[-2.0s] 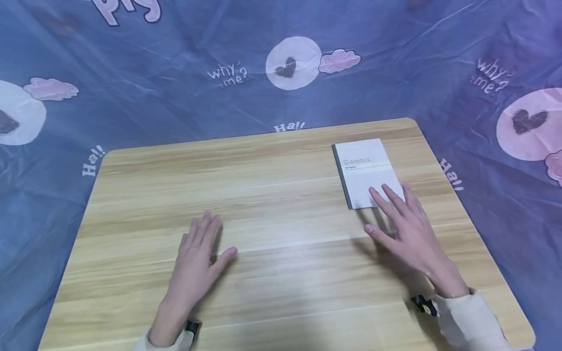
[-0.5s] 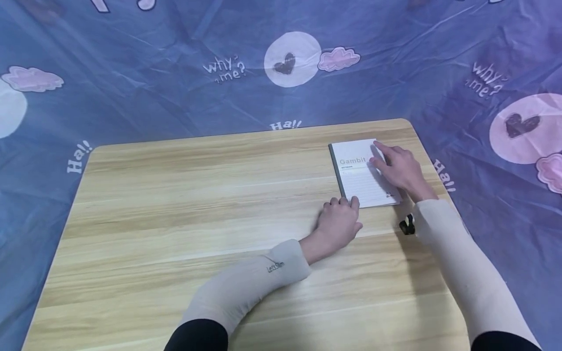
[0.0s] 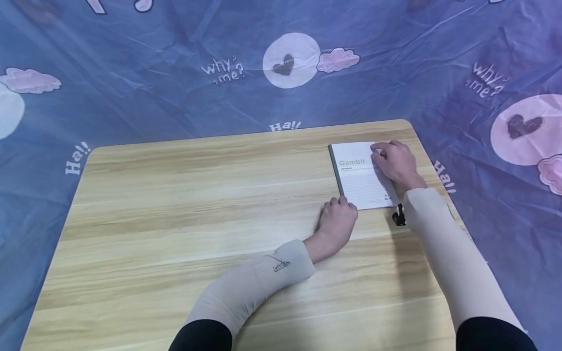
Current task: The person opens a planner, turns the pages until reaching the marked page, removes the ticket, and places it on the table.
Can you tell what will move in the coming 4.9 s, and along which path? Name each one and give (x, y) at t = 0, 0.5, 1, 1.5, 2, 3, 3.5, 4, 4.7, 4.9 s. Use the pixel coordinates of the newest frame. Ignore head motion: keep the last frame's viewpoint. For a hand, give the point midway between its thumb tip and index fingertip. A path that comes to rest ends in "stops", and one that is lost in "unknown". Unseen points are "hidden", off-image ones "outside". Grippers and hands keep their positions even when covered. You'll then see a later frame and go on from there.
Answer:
white Gambit notebook: (364, 175) (362, 176) (357, 182) (344, 190) (324, 199) (298, 213) (290, 216) (285, 216) stops
left hand: (353, 212) (355, 207) (351, 217) (332, 225) (311, 236) (279, 253) (271, 256) stops
right hand: (382, 149) (380, 151) (375, 156) (362, 164) (342, 172) (316, 184) (308, 187) (303, 188) stops

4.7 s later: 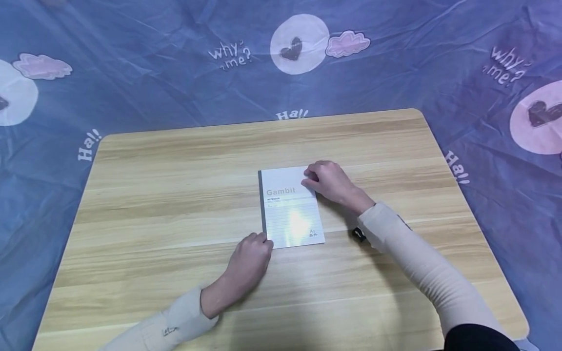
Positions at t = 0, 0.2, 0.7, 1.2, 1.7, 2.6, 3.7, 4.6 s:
white Gambit notebook: (291, 207) (290, 206) (290, 206) (290, 205) (290, 203) (285, 204) (279, 202) (269, 203)
left hand: (272, 248) (272, 248) (271, 246) (270, 246) (269, 246) (270, 245) (273, 236) (228, 244)
right hand: (309, 178) (309, 177) (311, 162) (310, 163) (309, 155) (286, 142) (272, 138) (305, 160)

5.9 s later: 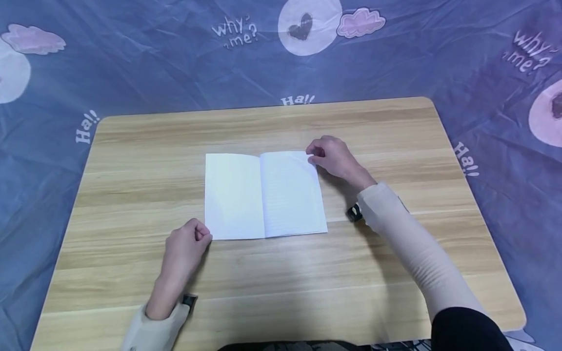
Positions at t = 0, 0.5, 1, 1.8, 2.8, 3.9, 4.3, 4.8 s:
left hand: (210, 236) (210, 236) (211, 236) (211, 236) (210, 234) (285, 225) (264, 226) (229, 229)
right hand: (314, 155) (313, 152) (308, 155) (310, 149) (282, 135) (271, 129) (275, 128) (301, 140)

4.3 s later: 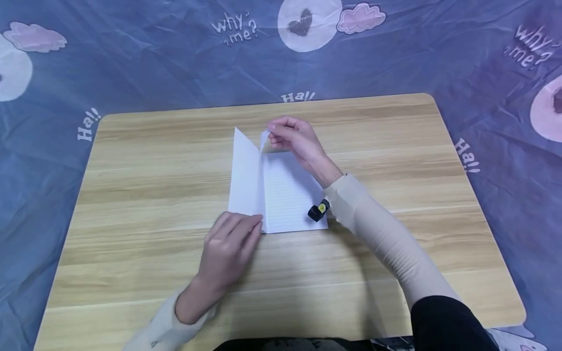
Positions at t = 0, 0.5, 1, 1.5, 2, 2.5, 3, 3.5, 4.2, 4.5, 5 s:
left hand: (264, 222) (229, 226) (211, 228) (211, 231) (211, 236) stops
right hand: (275, 125) (302, 137) (315, 150) (315, 152) (314, 153) (316, 152) (316, 151) (316, 148) (310, 145) (300, 139) (283, 128)

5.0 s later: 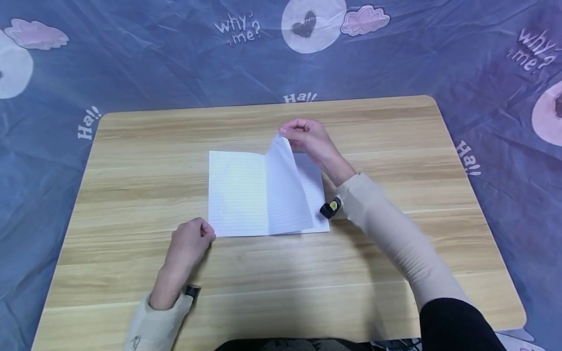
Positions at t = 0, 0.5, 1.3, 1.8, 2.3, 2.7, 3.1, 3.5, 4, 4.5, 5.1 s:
left hand: (214, 239) (214, 238) (289, 225) (274, 224) (232, 225) (217, 228) (216, 233) stops
right hand: (286, 129) (277, 127) stops

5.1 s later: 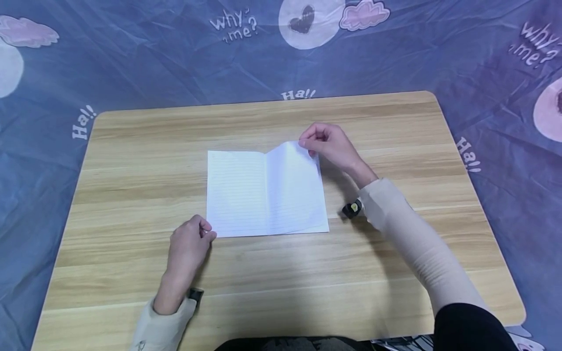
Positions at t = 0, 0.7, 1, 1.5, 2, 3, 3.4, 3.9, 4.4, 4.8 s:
left hand: (214, 234) (215, 234) (215, 233) (268, 225) (289, 227) (230, 226) (217, 227) (216, 229) stops
right hand: (306, 140) (284, 130) (278, 128) (274, 126) (276, 127) (310, 145) (316, 148) (319, 152) stops

